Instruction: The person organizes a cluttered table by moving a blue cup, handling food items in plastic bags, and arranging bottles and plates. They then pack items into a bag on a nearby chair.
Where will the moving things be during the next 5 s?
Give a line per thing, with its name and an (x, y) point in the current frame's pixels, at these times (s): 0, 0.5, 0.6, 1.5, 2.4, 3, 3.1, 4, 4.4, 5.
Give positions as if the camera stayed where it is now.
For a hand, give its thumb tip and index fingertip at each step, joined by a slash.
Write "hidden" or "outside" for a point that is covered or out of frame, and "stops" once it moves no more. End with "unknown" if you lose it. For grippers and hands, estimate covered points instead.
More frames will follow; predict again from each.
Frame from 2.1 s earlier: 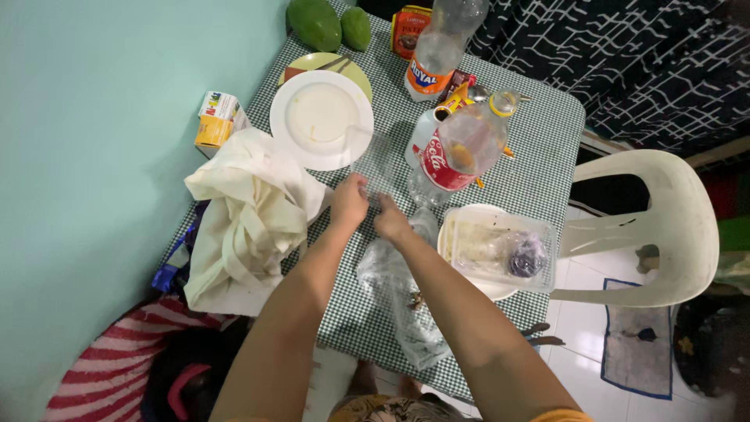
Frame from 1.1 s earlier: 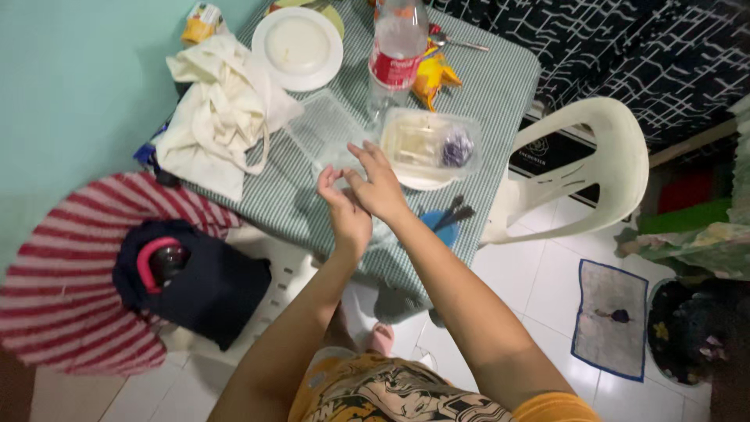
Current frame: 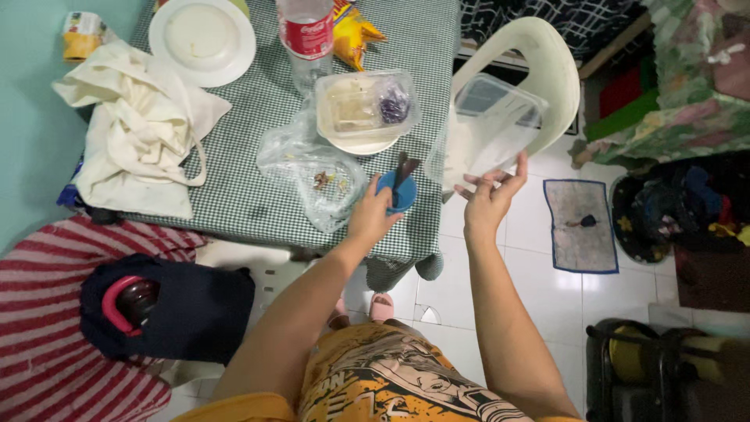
clear plastic container lid: (492, 127) (461, 166) (466, 155) (652, 125) outside outside outside outside outside outside
blue cup with cutlery: (396, 191) (428, 192) (446, 195) (616, 133) outside outside outside outside outside outside
left hand: (401, 217)/(387, 204) (431, 221)/(414, 204) (448, 224)/(431, 207) (609, 164)/(594, 148) (662, 8)/outside outside outside outside outside outside
right hand: (485, 177)/(519, 156) (416, 230)/(450, 192) (422, 225)/(460, 190) (626, 173)/(644, 147) (669, 21)/(674, 4) outside outside outside outside outside

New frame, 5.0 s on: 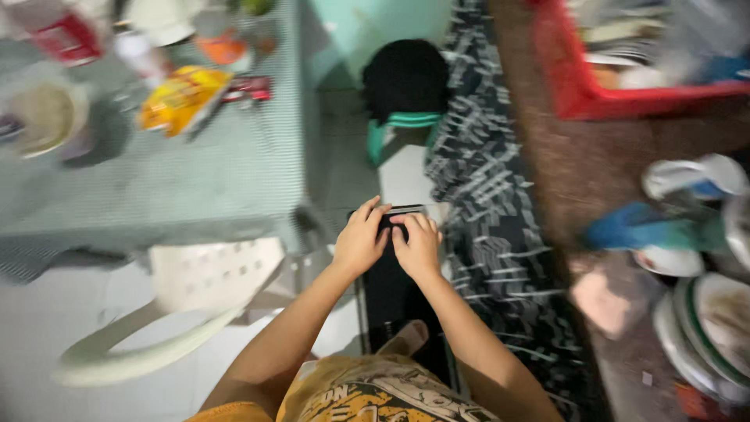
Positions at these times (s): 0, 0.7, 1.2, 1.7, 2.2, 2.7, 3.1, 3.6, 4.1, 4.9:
yellow chip bag: (184, 100) (184, 100) (184, 100) (184, 100) (184, 100) (137, 52) (159, 66) (161, 96) (160, 92) (94, 128)
left hand: (386, 233)/(387, 206) (290, 287)/(285, 273) (265, 252)/(253, 236) (185, 192)/(177, 175) (161, 184)/(156, 164) (186, 133)/(176, 107) (201, 125)/(188, 108) (217, 130)/(208, 113) (247, 136)/(208, 104) (223, 169)/(194, 151)
right hand: (394, 230)/(395, 221) (328, 273)/(323, 258) (288, 244)/(286, 219) (226, 179)/(232, 154) (179, 168)/(178, 137) (194, 117)/(184, 87) (228, 135)/(211, 116) (219, 133)/(221, 113) (234, 121)/(239, 91) (216, 159)/(206, 144)

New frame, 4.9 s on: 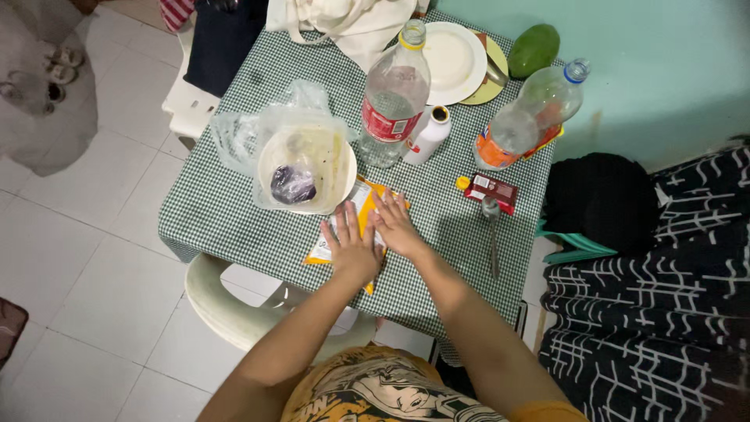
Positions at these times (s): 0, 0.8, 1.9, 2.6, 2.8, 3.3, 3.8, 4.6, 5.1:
yellow chip bag: (349, 232) (334, 171) stops
yellow bottle cap: (463, 183) (444, 180) (525, 26) (527, 30) (527, 41) (531, 38) (532, 35) (512, 37) (491, 48)
Royal bottle with orange label: (527, 117) (527, 117) (504, 87) (499, 95) (497, 100) (499, 96) (500, 90) (476, 95) (453, 102)
small white bottle: (428, 135) (428, 135) (428, 135) (428, 135) (428, 135) (428, 135) (428, 135) (407, 115) (434, 175)
left hand: (381, 245)/(370, 210) (424, 207)/(428, 178) (509, 77)/(513, 21) (507, 92)/(507, 41) (498, 94)/(504, 40) (502, 96)/(506, 41) (479, 107)/(500, 44) (422, 120)/(426, 111) (427, 176)/(438, 158)
right hand: (375, 216)/(376, 194) (443, 200)/(435, 177) (528, 36)/(527, 9) (519, 25)/outside (518, 43)/(533, 4) (514, 34)/(538, 16) (508, 38)/(547, 35) (495, 50)/(518, 28) (474, 60)/(494, 37)

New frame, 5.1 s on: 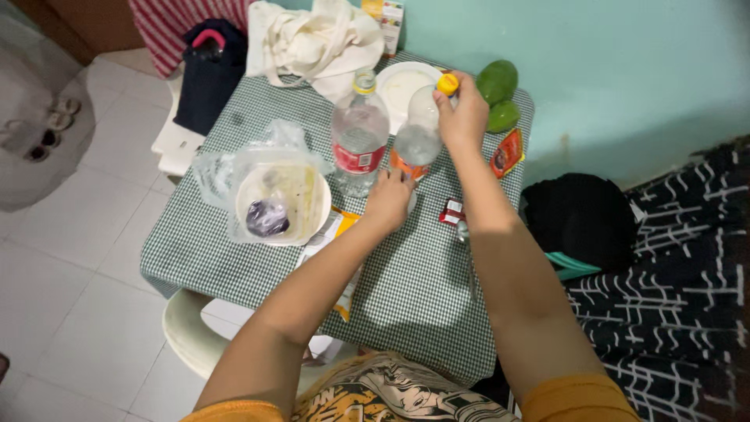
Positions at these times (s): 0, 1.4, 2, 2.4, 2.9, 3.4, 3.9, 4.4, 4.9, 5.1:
yellow bottle cap: (448, 83) hidden hidden hidden hidden hidden hidden hidden (466, 124) (466, 124)
Royal bottle with orange label: (421, 132) (472, 180) stops
Coca-Cola bottle with red label: (360, 135) (497, 253) outside outside outside outside outside hidden hidden hidden
small white bottle: (402, 197) (442, 390) outside outside outside outside outside outside hidden hidden
metal spoon: (464, 234) (464, 234) (464, 234) (464, 234) (464, 234) (464, 234) (464, 234) (464, 234) (464, 234) (463, 250)
left hand: (398, 200)/(409, 184) (459, 309)/(454, 285) outside outside outside outside outside (505, 323)/(511, 299) (432, 278)/(434, 248) (433, 261)/(439, 238)
right hand: (436, 95)/(452, 76) (532, 232)/(568, 222) outside outside outside outside outside (523, 335)/(548, 309) (449, 286)/(453, 264) (453, 277)/(451, 262)

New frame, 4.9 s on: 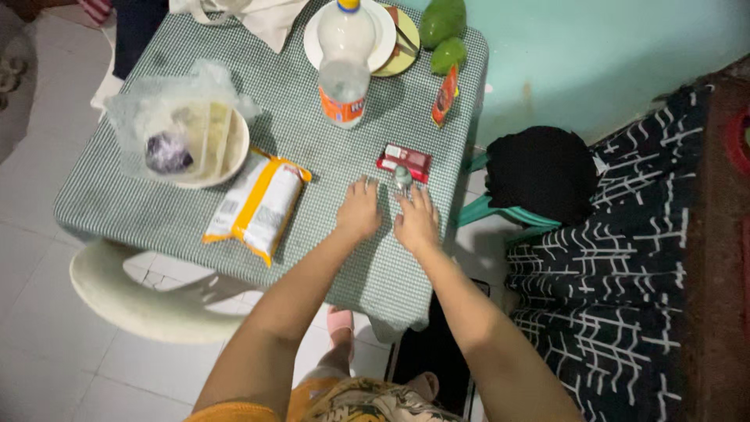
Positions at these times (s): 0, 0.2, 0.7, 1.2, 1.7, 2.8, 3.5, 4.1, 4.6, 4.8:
metal spoon: (403, 184) (401, 172) (411, 150) (384, 171) (343, 184) (487, 66) (437, 158) (416, 206) (353, 131) (315, 86)
dark red snack packet: (404, 162) (404, 162) (408, 152) (370, 179) (330, 196) (342, 219) stops
orange-red sauce pouch: (445, 95) (445, 95) (445, 95) (445, 95) (445, 95) (434, 89) (394, 165) (382, 215) (344, 110) (344, 110)
left hand: (376, 214)/(373, 181) (378, 197)/(381, 170) (398, 184)/(398, 165) (375, 210)/(364, 192) (341, 221)/(327, 210) (439, 126)/(439, 95) (423, 207)/(407, 176) (398, 262)/(387, 236) (351, 184)/(336, 170) (297, 127)/(278, 113)
right hand: (398, 220)/(399, 195) (404, 210)/(400, 194) (421, 194)/(416, 184) (398, 205)/(389, 190) (357, 213)/(346, 195) (460, 115)/(468, 93) (417, 181)/(420, 157) (406, 215)/(404, 190) (355, 162)/(354, 137) (310, 119)/(317, 101)

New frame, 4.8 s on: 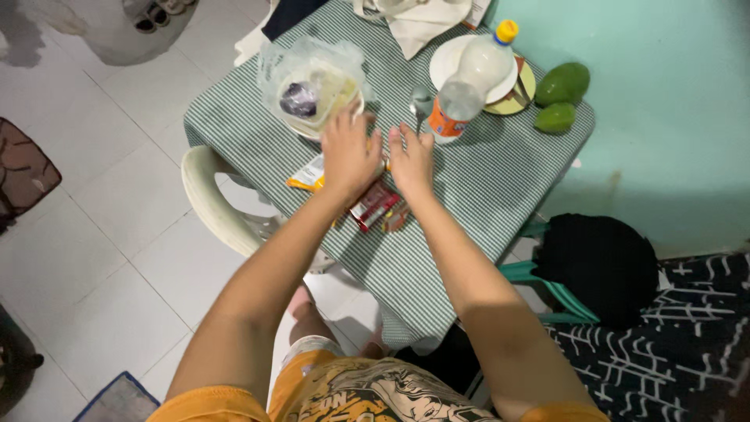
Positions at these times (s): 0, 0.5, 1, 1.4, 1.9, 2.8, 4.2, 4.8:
metal spoon: (420, 115) (395, 49) (395, 57) (407, 52) (423, 38) outside (356, 75) (539, 301)
white bowl with plastic food container on top: (318, 94) (338, 69) (339, 39) (356, 30) (377, 17) (379, 14) (379, 14) hidden
clear plastic bag with scraps: (293, 59) (293, 59) (293, 59) (293, 59) (293, 59) (311, 42) (329, 100) (492, 306)
left hand: (379, 137)/(369, 118) (331, 55)/(306, 30) (334, 31)/(325, 40) (352, 25)/(342, 34) (376, 16)/(368, 23) (322, 93)/(318, 69) (336, 93)/(336, 78) (505, 280)/(500, 268)
right hand: (390, 135)/(401, 123) (349, 63)/(384, 62) (370, 45)/(382, 62) (384, 41)/(389, 51) (406, 27)/(402, 35) (354, 32)/(349, 12) (326, 114)/(344, 87) (493, 304)/(519, 294)

